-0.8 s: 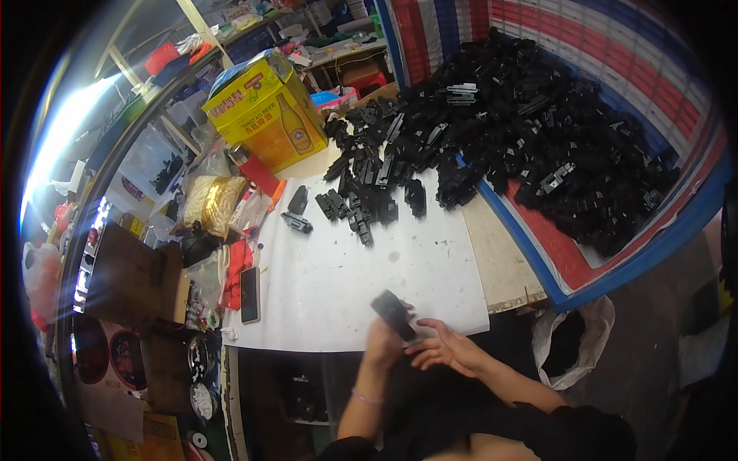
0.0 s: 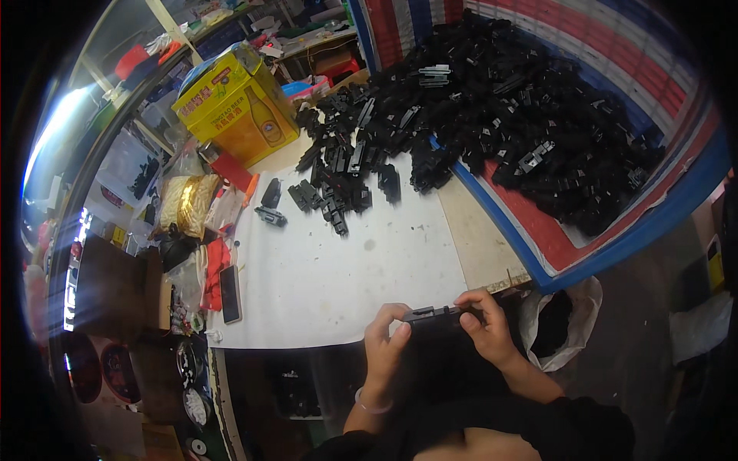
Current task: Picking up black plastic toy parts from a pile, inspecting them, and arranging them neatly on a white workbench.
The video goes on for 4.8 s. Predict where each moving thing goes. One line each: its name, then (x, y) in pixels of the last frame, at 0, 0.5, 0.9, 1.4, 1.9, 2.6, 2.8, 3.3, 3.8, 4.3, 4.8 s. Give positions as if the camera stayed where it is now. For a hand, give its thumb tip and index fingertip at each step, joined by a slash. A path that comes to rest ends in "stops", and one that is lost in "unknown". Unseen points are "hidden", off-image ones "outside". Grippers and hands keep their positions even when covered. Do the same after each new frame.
black plastic toy part: (434, 315) (547, 322) (557, 312) hidden hidden hidden hidden hidden hidden hidden hidden
black plastic toy part: (334, 217) (334, 217) (332, 220) (425, 302) (443, 319) (472, 335) (566, 320) hidden hidden hidden hidden
black plastic toy part: (390, 182) (390, 182) (390, 182) (390, 182) (390, 182) (390, 182) (390, 182) (398, 205) (438, 299) (440, 313) (450, 319)
left hand: (408, 324)/(410, 321) (398, 293)/(387, 281) (344, 231)/(332, 237) (421, 317)/(404, 300) (415, 325)/(419, 318) (435, 330)/(426, 308) (409, 262)/(399, 246) (399, 221)/(386, 218) (426, 306)/(407, 282) (416, 324)/(416, 315) (425, 320)/(423, 308)
right hand: (459, 317)/(457, 305) (524, 329)/(528, 323) (552, 327)/(559, 316) (435, 310)/(440, 290) (468, 319)/(467, 301) (492, 327)/(492, 318) (575, 328)/(578, 323) (507, 326)/(510, 313) (443, 302)/(450, 286) (466, 316)/(468, 299) (478, 317)/(480, 307)

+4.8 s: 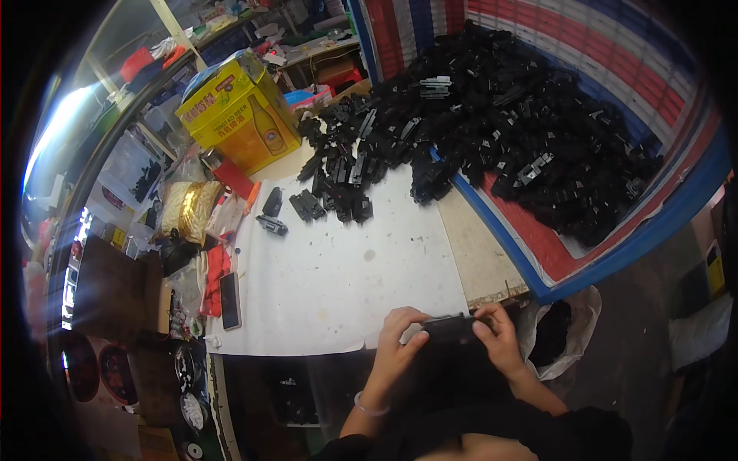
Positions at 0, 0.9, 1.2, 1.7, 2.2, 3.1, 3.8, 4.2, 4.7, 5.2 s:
black plastic toy part: (362, 209) (366, 214) (419, 281) (440, 317) (450, 323) hidden hidden hidden hidden hidden
black plastic toy part: (345, 206) (345, 206) (345, 206) (345, 206) (345, 206) (424, 264) (443, 325) (395, 354) hidden hidden
left hand: (423, 330)/(421, 318) (364, 228)/(356, 233) (394, 284)/(397, 300) (421, 329)/(423, 325) (434, 333)/(428, 327) (399, 279)/(407, 271) (424, 330)/(420, 319) (384, 349)/(375, 342) (373, 353)/(376, 336) (433, 190)/(422, 172)
right hand: (476, 327)/(478, 317) (492, 338)/(495, 321) (462, 309)/(468, 282) (476, 304)/(473, 301) (480, 319)/(483, 308) (477, 305)/(471, 290) (478, 326)/(482, 314) (474, 321)/(475, 307) (454, 268)/(453, 264) (457, 260)/(457, 260)

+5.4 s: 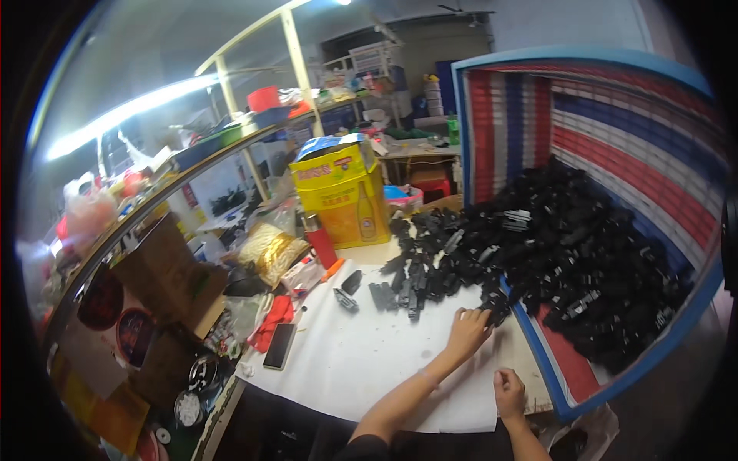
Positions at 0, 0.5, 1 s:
black plastic toy part: (496, 313) (491, 387) (464, 415)
left hand: (490, 328)/(489, 313) (462, 396)/(457, 370) (446, 408)/(447, 396)
right hand: (493, 377)/(499, 371) (486, 393)/(488, 385) (478, 423)/(478, 404)

